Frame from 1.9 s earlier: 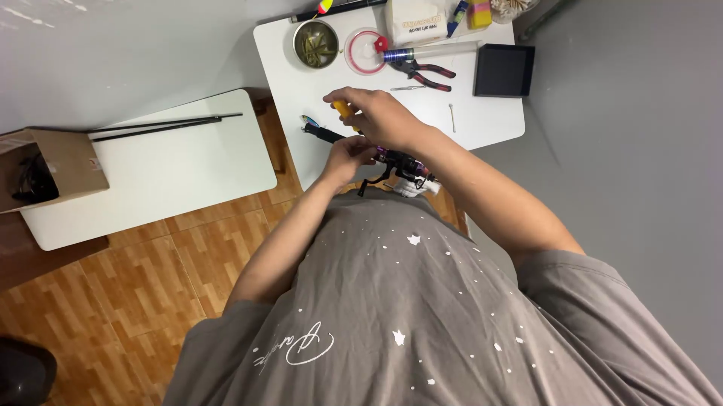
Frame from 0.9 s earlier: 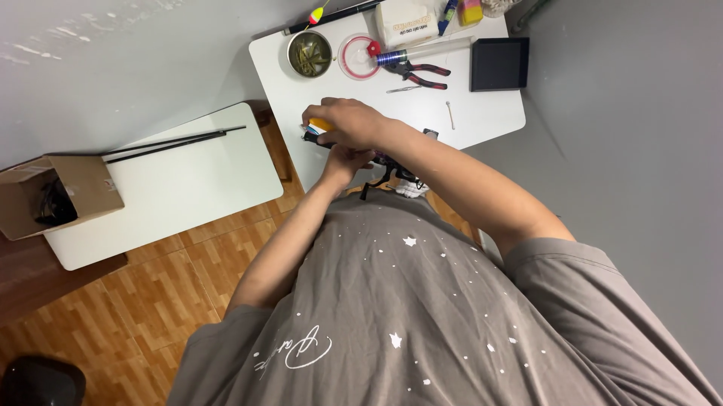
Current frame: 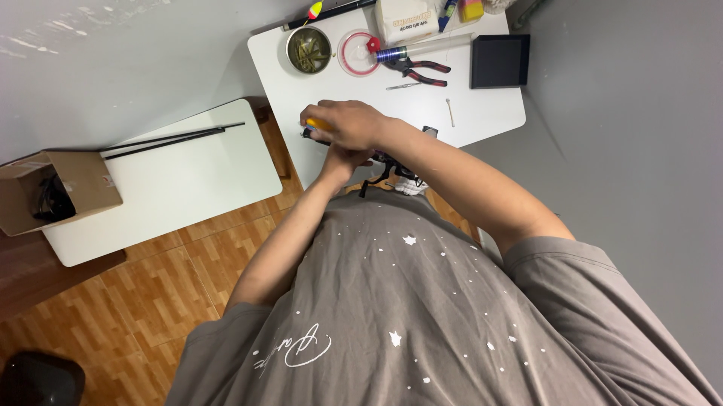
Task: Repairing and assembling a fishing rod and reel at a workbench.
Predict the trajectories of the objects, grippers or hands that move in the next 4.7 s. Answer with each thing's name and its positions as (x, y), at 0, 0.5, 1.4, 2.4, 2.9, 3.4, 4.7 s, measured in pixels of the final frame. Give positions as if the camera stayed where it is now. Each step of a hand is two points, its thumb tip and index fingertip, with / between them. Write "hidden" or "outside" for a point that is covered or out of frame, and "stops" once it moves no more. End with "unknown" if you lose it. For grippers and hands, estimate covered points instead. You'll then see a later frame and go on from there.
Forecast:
right hand: (313, 138)/(304, 122) (323, 144)/(304, 123) (323, 141)/(305, 122) (322, 144)/(300, 133) (318, 148)/(307, 134) (321, 148)/(310, 128) (329, 140)/(309, 127)

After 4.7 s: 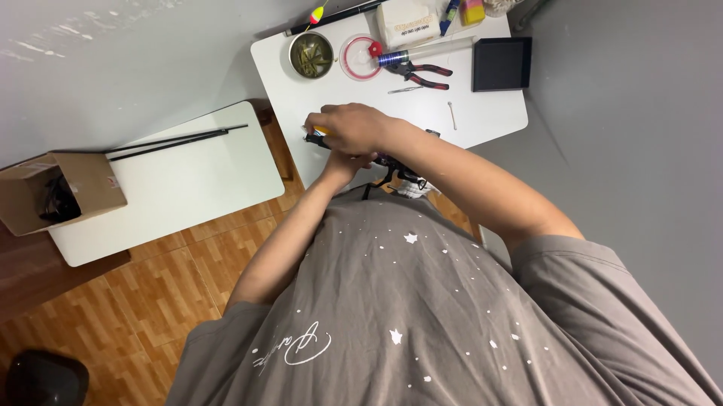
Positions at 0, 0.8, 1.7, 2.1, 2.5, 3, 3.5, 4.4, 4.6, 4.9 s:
right hand: (330, 142)/(310, 129) (333, 137)/(306, 126) (341, 140)/(303, 128) (327, 145)/(309, 128) (329, 138)/(307, 124) (321, 156)/(309, 138) (332, 146)/(306, 130) (337, 139)/(309, 120) (334, 147)/(309, 125) (332, 157)/(311, 130)

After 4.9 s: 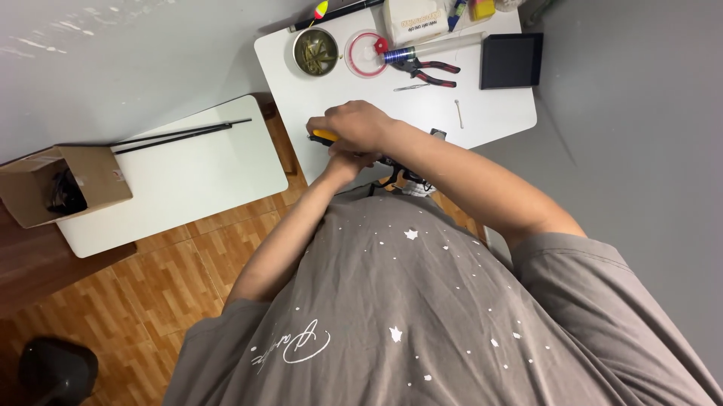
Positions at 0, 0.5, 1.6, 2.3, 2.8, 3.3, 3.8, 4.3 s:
yellow-handled screwdriver: (328, 135) (391, 97) (338, 133) (338, 137) stops
left hand: (380, 154)/(375, 153) (374, 152)/(373, 148) (319, 129)/(320, 119) (323, 134)/(325, 126) (323, 134)/(325, 126) (326, 118)/(328, 130) (330, 126)/(335, 127) (330, 140)/(341, 131)
right hand: (334, 155)/(312, 128) (373, 100)/(376, 59) (388, 163)/(393, 151) stops

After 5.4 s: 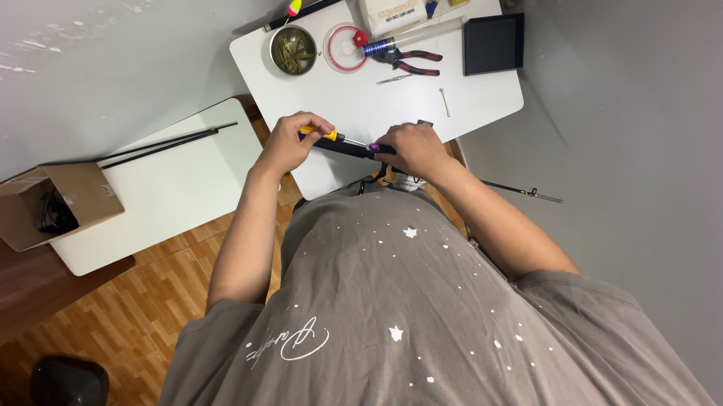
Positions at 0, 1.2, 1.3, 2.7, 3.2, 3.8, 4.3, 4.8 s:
yellow-handled screwdriver: (332, 135) (333, 136) (333, 135) (335, 139) (326, 138) (412, 137) (478, 169) (498, 172)
black fishing rod with purple reel: (391, 153) (391, 152) (391, 152) (391, 151) (390, 151) (406, 154) (387, 151) (382, 149)
left hand: (322, 134)/(329, 133) (325, 132)/(332, 124) (324, 134)/(331, 125) (324, 143)/(324, 140) (313, 144)/(318, 150) (405, 155)/(394, 137) (373, 164)/(376, 130) (368, 163)/(372, 126)
right hand: (378, 160)/(381, 149) (378, 158)/(382, 149) (377, 159)/(382, 150) (377, 158)/(381, 148) (378, 157)/(381, 146) (420, 124)/(404, 124) (499, 149)/(478, 149) (514, 151)/(496, 152)

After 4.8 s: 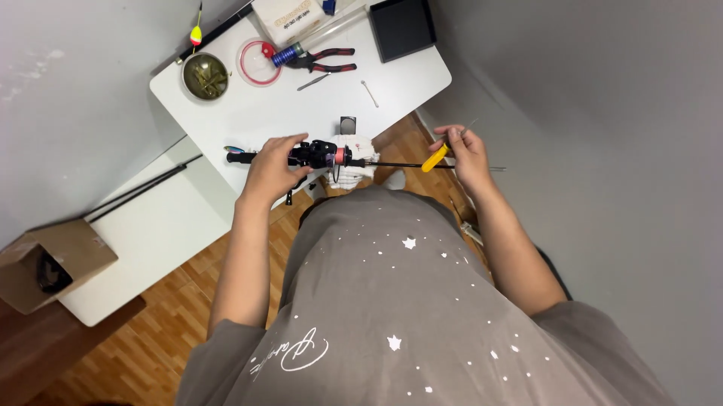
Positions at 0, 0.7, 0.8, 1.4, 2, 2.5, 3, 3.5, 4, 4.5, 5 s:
yellow-handled screwdriver: (443, 151) (409, 171) (407, 175) (381, 228) (323, 347) hidden hidden hidden hidden hidden hidden
black fishing rod with purple reel: (322, 155) (315, 154) (313, 152) (314, 147) (304, 140) (305, 133) (309, 131) stops
left hand: (311, 171)/(306, 135) (316, 173)/(301, 134) (314, 170)/(300, 133) (309, 167)/(301, 125) (297, 162)/(288, 118) (277, 131)/(274, 106) (280, 135)/(283, 118) stops
right hand: (453, 128)/(437, 132) (401, 150)/(394, 154) (400, 153)/(391, 157) (390, 189)/(365, 160) (366, 381)/(372, 372) (324, 154)/(297, 109) (348, 139)/(351, 141) (343, 143)/(361, 153) (335, 143)/(338, 119) (339, 136)/(343, 117) (332, 150)/(336, 147)

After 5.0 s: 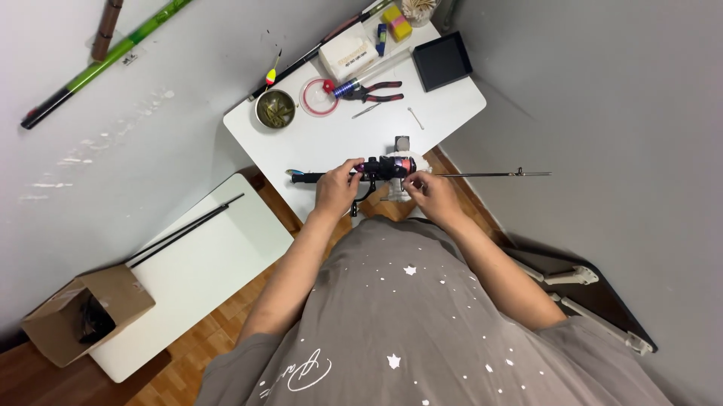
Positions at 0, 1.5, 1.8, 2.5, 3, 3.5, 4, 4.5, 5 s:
yellow-handled screwdriver: hidden hidden hidden (465, 173) (475, 139) (466, 110) (463, 116) (470, 122) (470, 122)
black fishing rod with purple reel: (385, 168) (386, 169) (386, 169) (393, 170) (406, 173) (413, 181) stops
left hand: (361, 175)/(362, 160) (361, 177)/(362, 164) (360, 176)/(361, 163) (364, 174)/(359, 167) (374, 177)/(372, 173) (389, 199)/(382, 194) (389, 199)/(396, 217) (387, 200)/(395, 217) (382, 196)/(377, 192)
right hand: (405, 186)/(407, 183) (405, 191)/(406, 182) (404, 192)/(406, 181) (462, 141)/(456, 133) (477, 122)/(472, 111) (470, 123)/(461, 98) (468, 130)/(461, 115) (443, 167)/(431, 158) (445, 172)/(442, 171)

